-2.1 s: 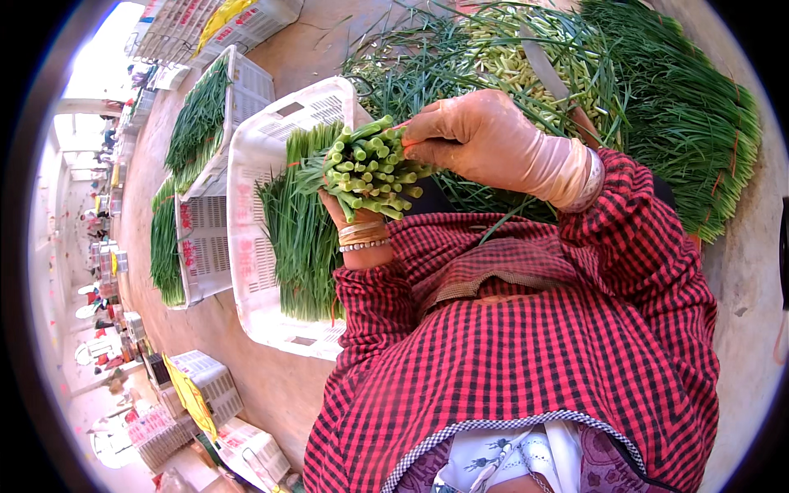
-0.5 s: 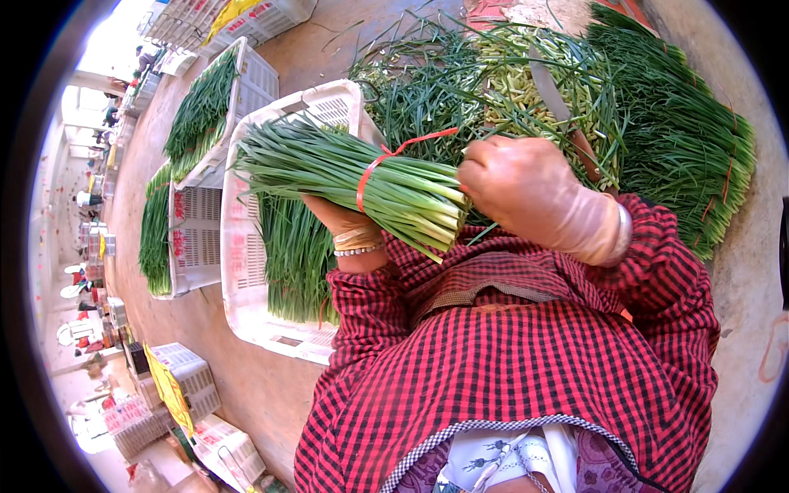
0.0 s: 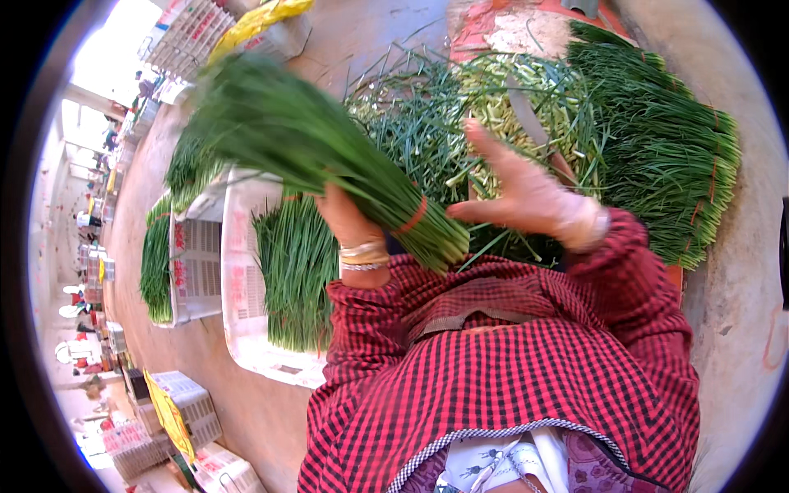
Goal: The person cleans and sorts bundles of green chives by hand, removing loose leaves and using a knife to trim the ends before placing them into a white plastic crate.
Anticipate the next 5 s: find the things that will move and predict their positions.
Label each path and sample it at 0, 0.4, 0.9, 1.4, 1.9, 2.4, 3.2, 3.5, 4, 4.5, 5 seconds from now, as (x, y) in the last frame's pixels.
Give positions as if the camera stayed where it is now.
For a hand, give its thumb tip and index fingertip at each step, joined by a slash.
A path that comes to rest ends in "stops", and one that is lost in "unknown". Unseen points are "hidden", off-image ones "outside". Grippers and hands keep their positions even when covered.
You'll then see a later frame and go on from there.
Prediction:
green chive bundle with red tie: (339, 160) (445, 153) (439, 109) (471, 135) (479, 160) (473, 157) (465, 167) (490, 128) (413, 146) (310, 183) (317, 190)
left hand: (328, 166)/(339, 149) (392, 148)/(409, 131) (437, 114)/(431, 97) (454, 117)/(466, 113) (422, 122)/(450, 116) (417, 124)/(447, 117) (466, 188)/(482, 127) (476, 158)/(454, 103) (393, 122)/(390, 103) (270, 232)/(277, 205) (270, 250)/(278, 221)
right hand: (460, 207)/(480, 122) (517, 93)/(512, 87) (458, 189)/(484, 136) (483, 173)/(478, 139) (547, 121)/(548, 101) (562, 117)/(558, 100) (506, 166)/(487, 173) (519, 146)/(506, 129) (490, 179)/(489, 131) (526, 158)/(516, 156) (397, 188)/(397, 192)

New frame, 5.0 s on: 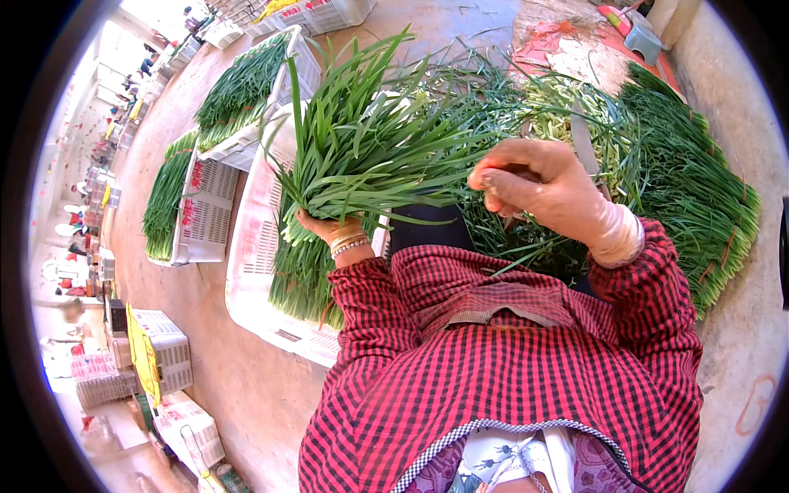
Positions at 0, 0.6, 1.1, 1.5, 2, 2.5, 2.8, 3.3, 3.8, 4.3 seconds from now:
green chive bundle with red tie: (357, 160) (366, 170) (375, 167) (374, 172) (372, 180) (375, 187) (372, 190) (377, 179) (479, 158) (574, 173)
left hand: (295, 210)/(309, 183) (295, 207)/(311, 177) (292, 201)/(309, 168) (294, 203)/(309, 170) (295, 211)/(308, 179) (298, 213)/(310, 182) (292, 209)/(304, 179) (301, 187)/(319, 162) (503, 167)/(453, 123) (572, 211)/(533, 133)
right hand: (484, 178)/(477, 181) (459, 256)/(464, 251) (435, 240)/(451, 234) (469, 272)/(488, 274) (479, 222)/(483, 222) (491, 275)/(496, 266) (513, 211)/(521, 221) (585, 183)/(583, 188) (488, 166)/(513, 101) (615, 151)/(579, 123)

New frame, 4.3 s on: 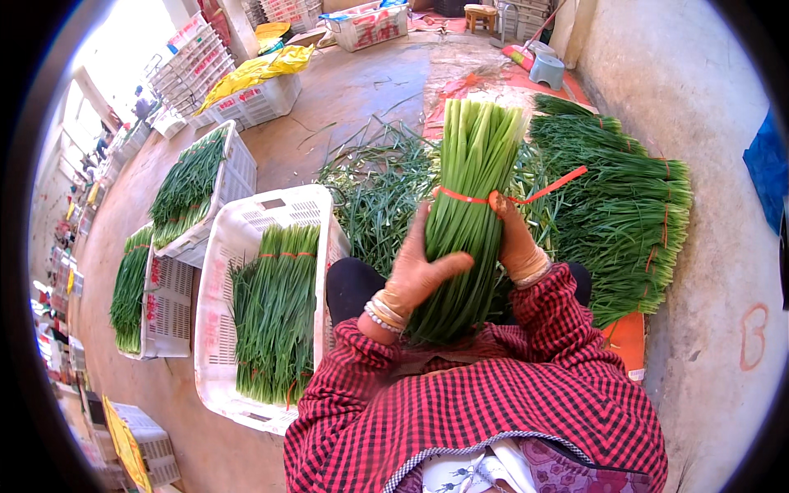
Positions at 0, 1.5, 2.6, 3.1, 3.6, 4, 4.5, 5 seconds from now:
green chive bundle with red tie: (466, 224) (207, 256) (217, 267) (250, 274) (251, 283) (237, 280) (260, 286) (260, 286)
left hand: (468, 257)/(426, 200) (240, 267)/(182, 216) (237, 289)/(218, 262) (264, 289)/(252, 279) (266, 291)/(260, 287) (256, 308)/(237, 308) (253, 312)/(242, 316) (337, 250)/(327, 236)
right hand: (495, 194)/(466, 179) outside/(385, 5) (388, 233)/(383, 223) (387, 255)/(388, 248) (398, 255)/(400, 247) (403, 249)/(403, 239) (515, 214)/(520, 201) (594, 329)/(599, 330)

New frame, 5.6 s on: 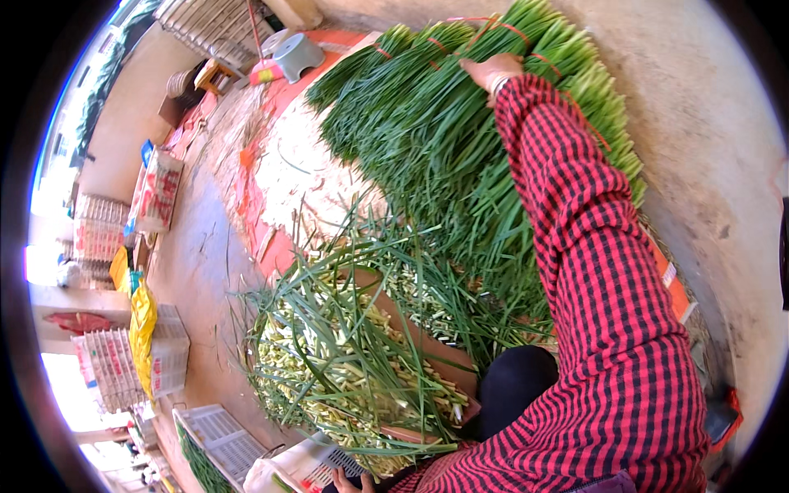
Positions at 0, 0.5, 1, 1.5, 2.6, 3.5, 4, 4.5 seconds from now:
green chive bundle with red tie: (475, 86) (477, 88) (359, 410) outside (350, 448) (351, 451) (323, 477) (349, 442)
knife with wooden handle: (388, 431) (388, 431) (388, 431) (354, 400) (377, 439) (386, 425) (355, 408) (341, 457)
left hand: (363, 474)/(338, 467) (346, 468)/(331, 462) (244, 471)/(241, 419) outside (385, 432)/(324, 408) (387, 430)/(349, 414) (341, 488)/(297, 473) outside
right hand: (462, 59)/(510, 58) (497, 60)/(514, 58) (406, 481)/(319, 433) (407, 420)/(409, 393) (437, 458)/(432, 444) (433, 441)/(438, 425) (395, 426)/(402, 387) (365, 483)/(358, 476)

